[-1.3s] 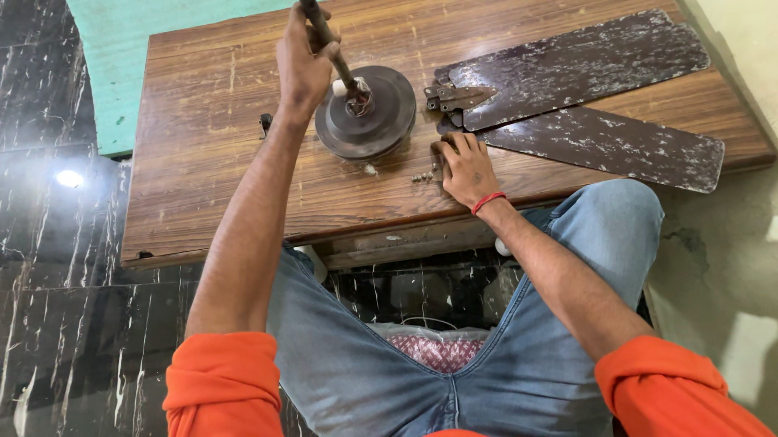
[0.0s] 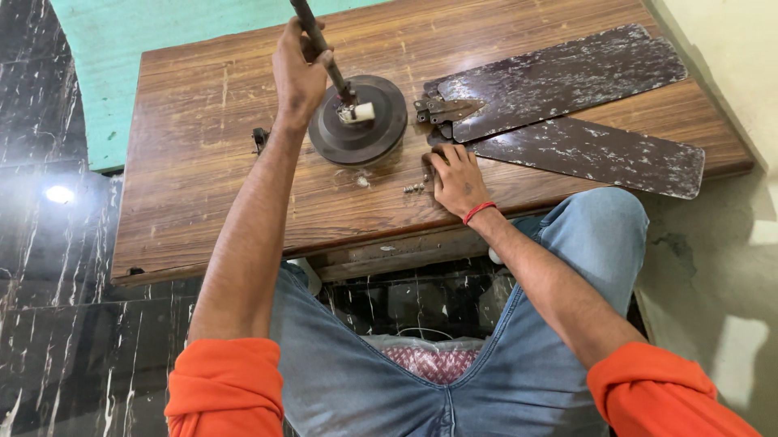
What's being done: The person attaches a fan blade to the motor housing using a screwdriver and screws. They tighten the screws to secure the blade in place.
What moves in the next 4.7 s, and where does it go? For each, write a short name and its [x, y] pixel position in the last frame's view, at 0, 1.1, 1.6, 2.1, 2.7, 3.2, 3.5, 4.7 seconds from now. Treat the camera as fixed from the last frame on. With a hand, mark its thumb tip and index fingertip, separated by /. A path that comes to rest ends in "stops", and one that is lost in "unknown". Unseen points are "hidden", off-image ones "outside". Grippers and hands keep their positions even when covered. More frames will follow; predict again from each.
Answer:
left hand: [329, 48]/[322, 24] [347, 50]/[336, 48] [350, 57]/[339, 46] [343, 60]/[335, 39] [354, 50]/[341, 31] [361, 59]/[336, 50] [353, 49]/[340, 35] [347, 57]/[326, 36]

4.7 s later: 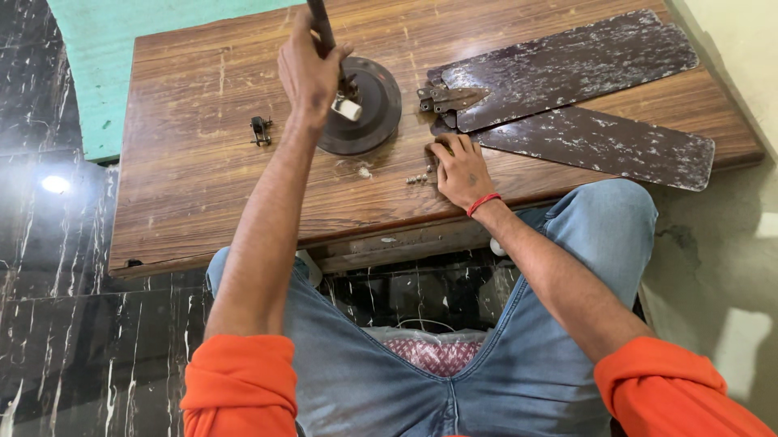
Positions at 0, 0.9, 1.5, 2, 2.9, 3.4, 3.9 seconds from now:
left hand: [346, 45]/[324, 23] [333, 41]/[312, 8] [326, 43]/[309, 21] [346, 46]/[322, 30] [339, 45]/[317, 33] [344, 48]/[322, 41] [340, 51]/[321, 46]

